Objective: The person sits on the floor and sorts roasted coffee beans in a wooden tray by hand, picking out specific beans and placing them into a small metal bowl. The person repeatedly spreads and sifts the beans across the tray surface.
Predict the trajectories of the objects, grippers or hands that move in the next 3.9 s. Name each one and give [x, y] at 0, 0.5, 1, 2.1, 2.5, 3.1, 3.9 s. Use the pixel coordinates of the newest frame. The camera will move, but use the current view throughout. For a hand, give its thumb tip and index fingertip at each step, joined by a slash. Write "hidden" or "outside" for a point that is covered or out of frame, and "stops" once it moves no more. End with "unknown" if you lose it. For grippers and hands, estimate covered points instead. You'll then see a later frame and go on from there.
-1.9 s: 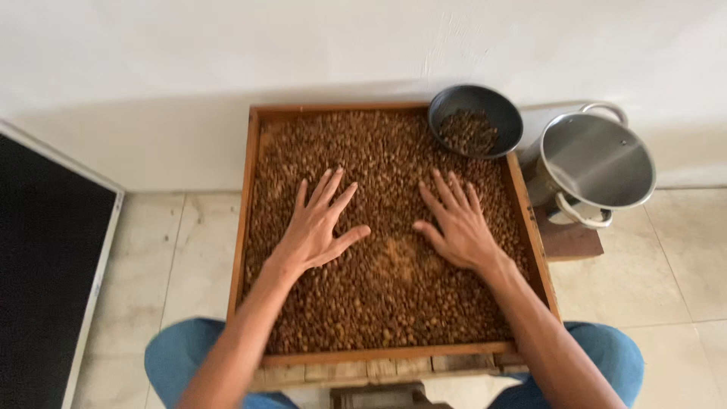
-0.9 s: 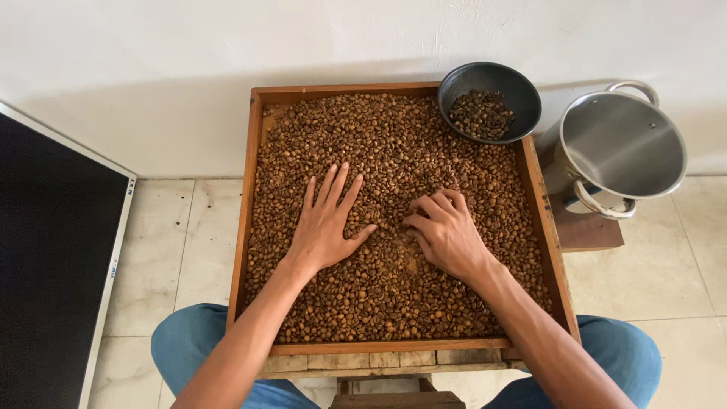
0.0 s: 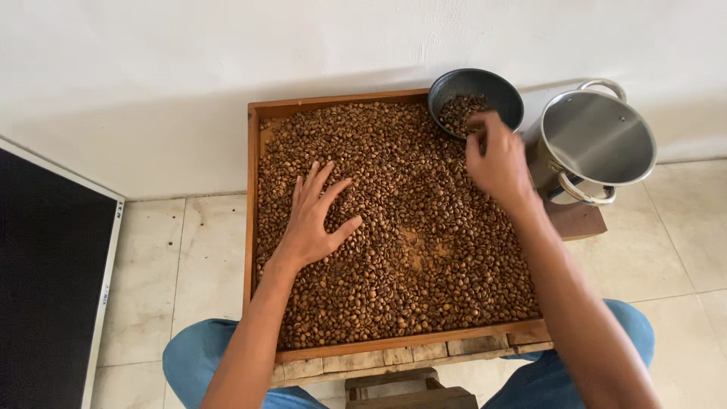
right hand: [468, 144]/[464, 128] [425, 197]/[417, 193] [419, 206]/[414, 194] [377, 227]/[407, 192] [396, 237]/[381, 213] [444, 203]/[432, 192] [414, 238]/[411, 228]

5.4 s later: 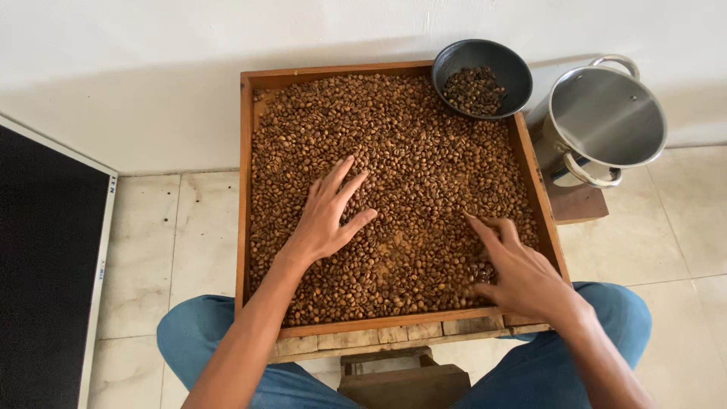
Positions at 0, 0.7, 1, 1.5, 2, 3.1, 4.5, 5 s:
left hand: [380, 212]/[368, 175] [402, 230]/[393, 172] [426, 271]/[425, 212] [365, 189]/[351, 142] [369, 193]/[360, 159] [362, 195]/[357, 163] [361, 197]/[358, 170] [360, 196]/[357, 170]
right hand: [478, 291]/[472, 220] [405, 183]/[392, 167] [455, 213]/[481, 179] [342, 213]/[368, 155] [347, 242]/[343, 198] [438, 182]/[434, 175] [427, 211]/[419, 201] [433, 185]/[425, 181]

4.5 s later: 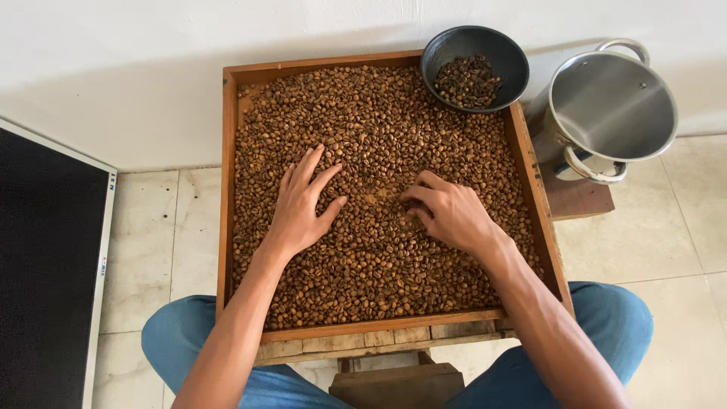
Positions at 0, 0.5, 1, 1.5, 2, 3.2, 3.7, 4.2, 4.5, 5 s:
left hand: [345, 196]/[342, 168] [344, 196]/[341, 168] [343, 197]/[341, 169] [343, 198]/[344, 171] [395, 313]/[397, 231] [342, 183]/[322, 147] [332, 175]/[323, 144] [333, 179]/[321, 147] stops
right hand: [414, 210]/[406, 200] [419, 183]/[411, 179] [403, 210]/[388, 203] [411, 197]/[410, 190] [416, 199]/[408, 189] [431, 177]/[428, 167] [368, 225]/[359, 211] [330, 238]/[334, 235] [344, 228]/[337, 216] [422, 121]/[411, 117]

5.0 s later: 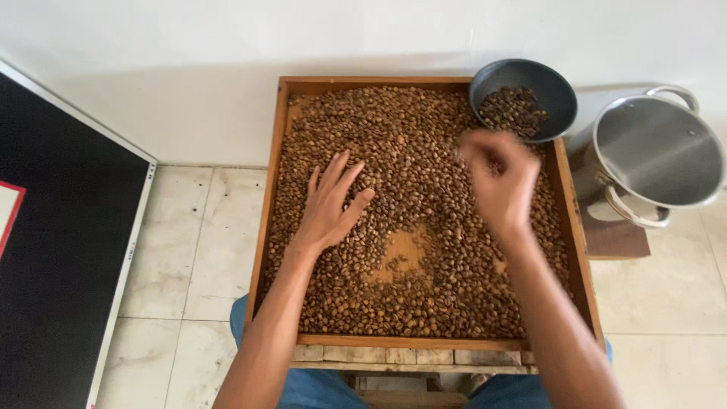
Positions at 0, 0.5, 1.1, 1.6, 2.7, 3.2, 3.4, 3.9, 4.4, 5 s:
pile of roasted coffee beans: [411, 210] [411, 210] [426, 223] [417, 225] [407, 221] stops
left hand: [375, 191]/[365, 164] [394, 209]/[381, 164] [411, 222]/[404, 184] [397, 226]/[401, 194] [397, 224]/[405, 201] [369, 192]/[381, 183] [364, 190]/[371, 178] [383, 198]/[367, 164] [381, 197]/[365, 164] [385, 196]/[373, 166]
right hand: [470, 146]/[462, 142] [471, 178]/[487, 157] [383, 287]/[385, 235] [437, 280]/[428, 253] [466, 215]/[466, 209] [519, 125]/[516, 114] [507, 125]/[512, 108] [433, 158]/[432, 146] [430, 159]/[431, 149] [495, 112]/[493, 95]

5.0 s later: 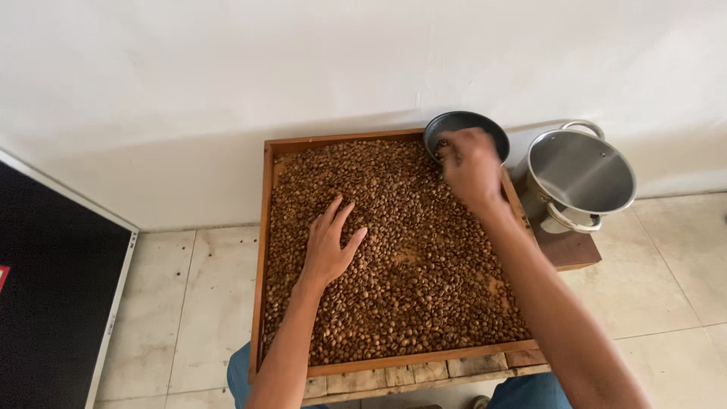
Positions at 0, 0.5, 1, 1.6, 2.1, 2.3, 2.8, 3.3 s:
pile of roasted coffee beans: [389, 248] [397, 253] [399, 253] [402, 249] [398, 249] [409, 249] [399, 247] [400, 242]
left hand: [367, 228]/[353, 206] [352, 211]/[345, 194] [333, 206]/[319, 186] [326, 183]/[310, 169] [343, 172]/[347, 178] [414, 203]/[398, 195] [444, 291]/[423, 240] [370, 207]/[371, 197]
right hand: [446, 152]/[442, 139] [352, 163]/[379, 135] [358, 243]/[351, 221] [432, 194]/[422, 189] [438, 183]/[430, 182] [448, 177]/[435, 173] [424, 200]/[414, 184] [398, 222]/[397, 211]

